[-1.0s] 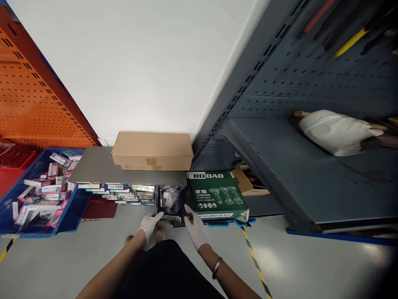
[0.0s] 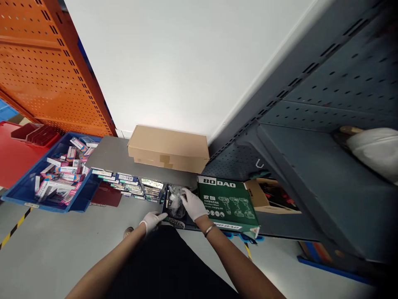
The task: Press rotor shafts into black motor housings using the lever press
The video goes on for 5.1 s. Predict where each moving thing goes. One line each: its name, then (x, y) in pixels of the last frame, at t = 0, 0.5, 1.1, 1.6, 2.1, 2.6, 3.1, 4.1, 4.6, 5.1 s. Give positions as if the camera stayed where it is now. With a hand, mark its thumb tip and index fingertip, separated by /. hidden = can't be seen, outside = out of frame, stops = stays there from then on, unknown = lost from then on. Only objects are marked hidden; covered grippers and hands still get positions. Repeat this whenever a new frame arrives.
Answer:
left hand: (166, 213)/(165, 218) (158, 209)/(156, 212) (173, 203)/(171, 206) (178, 213)/(173, 213) (177, 203)/(169, 210) (178, 202)/(171, 210) (173, 196)/(167, 207) (175, 203)/(176, 204) (174, 205)/(175, 205) (173, 208)/(174, 207)
right hand: (182, 197)/(182, 192) (180, 199)/(179, 201) (184, 199)/(180, 196) (174, 202)/(176, 206) (177, 201)/(176, 204) (176, 202)/(175, 205) (175, 201)/(174, 204) (176, 201)/(175, 205) (176, 202)/(175, 206) (174, 204)/(173, 208)

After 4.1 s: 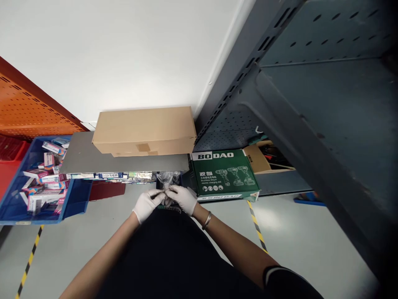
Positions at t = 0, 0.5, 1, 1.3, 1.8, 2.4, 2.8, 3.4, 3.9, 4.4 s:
left hand: (165, 194)/(166, 194) (164, 196)/(166, 194) (164, 199)/(166, 196) (163, 199)/(162, 201) (165, 197)/(164, 198) (161, 195)/(162, 201) (158, 190)/(162, 185) (165, 208)/(158, 182) (155, 194)/(157, 188) (161, 188)/(161, 184)
right hand: (165, 191)/(166, 195) (165, 192)/(166, 196) (164, 194)/(164, 198) (165, 194)/(165, 199) (167, 193)/(166, 197) (167, 196)/(169, 200) (170, 204)/(172, 208) (168, 196)/(168, 200) (166, 183)/(164, 180) (165, 183)/(164, 184)

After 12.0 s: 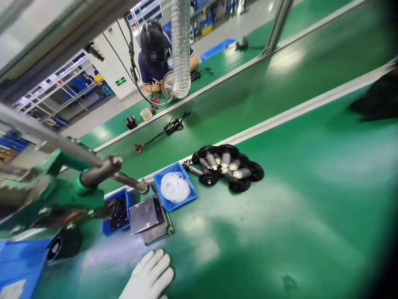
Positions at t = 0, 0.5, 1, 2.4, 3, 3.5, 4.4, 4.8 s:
rotor shaft with black impeller: (240, 179) (240, 179) hidden (168, 266) (165, 246) (166, 249) (161, 250) (159, 241)
left hand: (163, 294)/(171, 272) (161, 288)/(164, 267) (161, 285)/(165, 265) (150, 295)/(149, 278) (135, 273)/(143, 256) (138, 274)/(145, 257) (141, 263)/(146, 256) (111, 245)/(111, 254)

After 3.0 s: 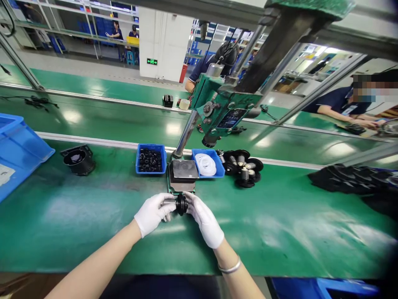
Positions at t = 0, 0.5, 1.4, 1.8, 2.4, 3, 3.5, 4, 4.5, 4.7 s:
rotor shaft with black impeller: (178, 203) (180, 206) (172, 206) (181, 197) (178, 192) (182, 188) (180, 189) (180, 192) (177, 195) (178, 195)
small black rubber cap: hidden hidden hidden hidden hidden (168, 179) (170, 187) (170, 186) (171, 189) (174, 188)
left hand: (175, 205)/(175, 199) (176, 207)/(177, 200) (166, 205)/(169, 202) (147, 179)/(140, 187) (163, 164)/(159, 160) (172, 185)/(164, 174) (176, 187)/(168, 188) (168, 179)/(167, 180) (173, 188)/(170, 183) (174, 193)/(172, 183)
right hand: (195, 199)/(184, 192) (199, 203)/(191, 193) (177, 211)/(175, 205) (190, 207)/(192, 200) (192, 196)/(195, 190) (201, 191)/(201, 187) (199, 193)/(199, 187) (197, 196)/(197, 190) (192, 202)/(194, 193) (197, 205)/(200, 198)

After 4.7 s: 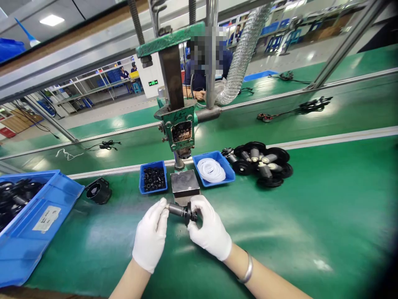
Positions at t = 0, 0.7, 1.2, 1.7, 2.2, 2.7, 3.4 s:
rotor shaft with black impeller: (183, 212) (185, 214) (187, 212) (182, 212) (187, 213) (208, 239) (189, 262)
small black rubber cap: (167, 206) (168, 210) (169, 207) (165, 208) (169, 207) (186, 227) hidden
black motor housing: (99, 191) (99, 191) (99, 191) (98, 193) (157, 239) (153, 243) (151, 252)
left hand: (166, 211)/(165, 201) (167, 205)/(166, 198) (157, 207)/(153, 188) (105, 199)/(104, 199) (166, 252)/(164, 231) (153, 230)/(155, 224) (141, 246)/(147, 234)
right hand: (194, 221)/(193, 213) (196, 223)/(196, 214) (195, 219)/(198, 211) (187, 217)/(191, 209) (191, 218)/(198, 208) (221, 250)/(223, 231) (207, 278)/(207, 266)

